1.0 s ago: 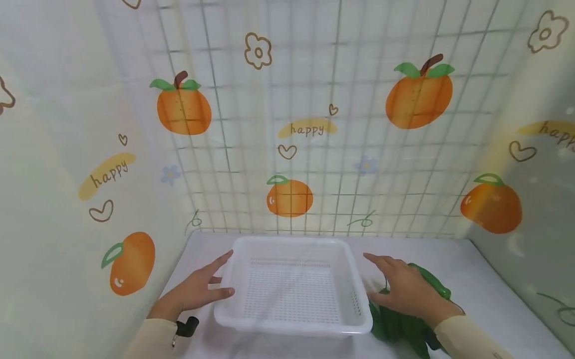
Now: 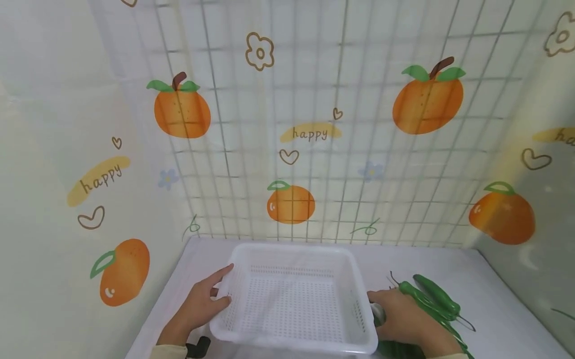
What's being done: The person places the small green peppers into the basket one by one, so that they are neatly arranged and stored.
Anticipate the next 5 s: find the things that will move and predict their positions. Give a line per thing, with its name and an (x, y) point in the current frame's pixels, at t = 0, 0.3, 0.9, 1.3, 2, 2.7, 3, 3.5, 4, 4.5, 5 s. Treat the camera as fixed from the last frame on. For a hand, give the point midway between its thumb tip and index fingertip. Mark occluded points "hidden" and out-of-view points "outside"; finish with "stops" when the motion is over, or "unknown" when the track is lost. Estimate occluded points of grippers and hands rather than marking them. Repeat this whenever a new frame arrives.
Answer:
small green pepper: (379, 319) (380, 319) (378, 320) (378, 317) (378, 311) (382, 307) (386, 305) (386, 300) (381, 284) (355, 269) (322, 262)
right hand: (373, 312) (372, 314) (370, 312) (372, 308) (379, 299) (387, 290) (391, 288) (392, 283) (387, 266) (363, 249) (332, 243)

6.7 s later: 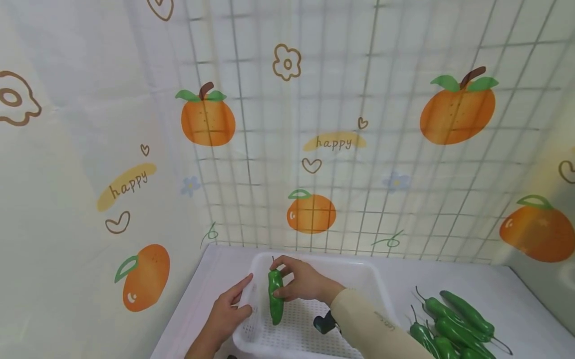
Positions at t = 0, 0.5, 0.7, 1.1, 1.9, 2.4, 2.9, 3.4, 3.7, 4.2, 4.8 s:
small green pepper: (276, 296) (273, 307) (273, 309) (272, 315) stops
right hand: (292, 278) (289, 288) (289, 289) (290, 294) (291, 295) (291, 296) (294, 294) (306, 290) (323, 284) (381, 284) (422, 318)

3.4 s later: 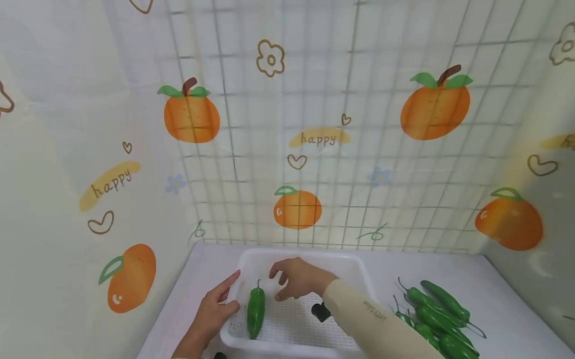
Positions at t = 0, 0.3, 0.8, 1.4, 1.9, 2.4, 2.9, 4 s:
small green pepper: (404, 320) (404, 320) (404, 320) (404, 320) (404, 320) (404, 320) (408, 341) (407, 339)
right hand: (293, 284) (309, 277) (364, 275) (402, 306) (411, 317) (410, 322) (410, 325) (409, 331)

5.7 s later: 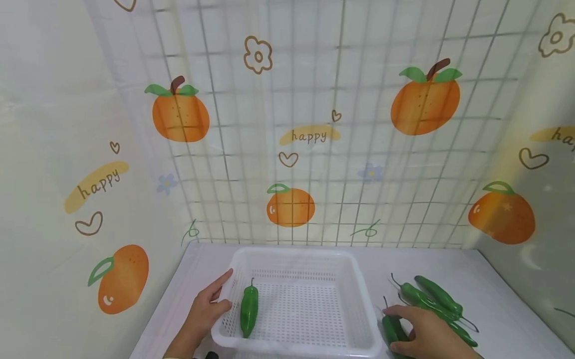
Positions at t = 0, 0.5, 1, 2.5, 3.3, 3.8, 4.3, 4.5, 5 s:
small green pepper: (395, 336) (394, 334) (398, 331) (328, 276) (278, 280) (268, 286) (268, 295) (268, 299) (269, 303)
right hand: (400, 326) (399, 322) (401, 313) (339, 258) (293, 263) (283, 268) (282, 278) (282, 282) (283, 285)

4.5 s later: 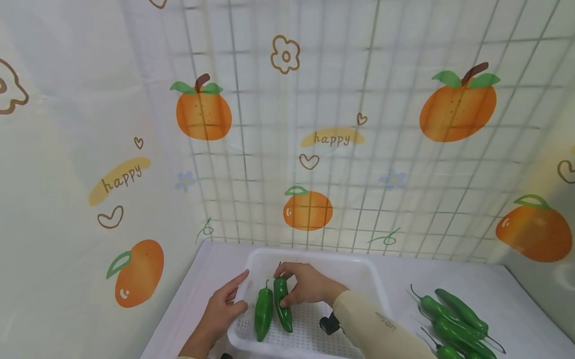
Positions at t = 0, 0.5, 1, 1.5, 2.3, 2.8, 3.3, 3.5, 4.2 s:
right hand: (297, 287) (298, 291) (298, 295) (297, 295) (297, 296) (297, 294) (303, 289) (305, 287) (350, 291)

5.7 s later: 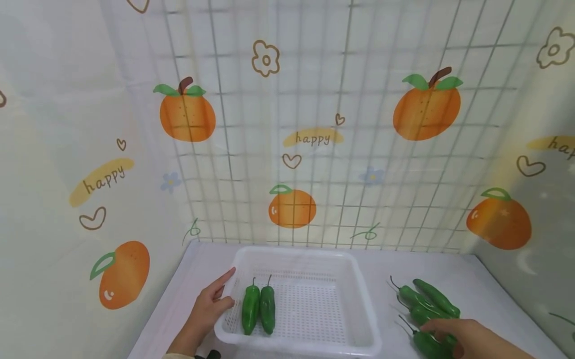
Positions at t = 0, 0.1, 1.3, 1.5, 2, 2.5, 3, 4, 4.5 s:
small green pepper: (431, 346) (431, 346) (424, 345) (423, 346) (422, 346) (421, 346) (418, 346) (413, 329) (396, 308)
right hand: (438, 344) (437, 344) (435, 348) (435, 350) (430, 348) (425, 347) (422, 345) (416, 310) (400, 288)

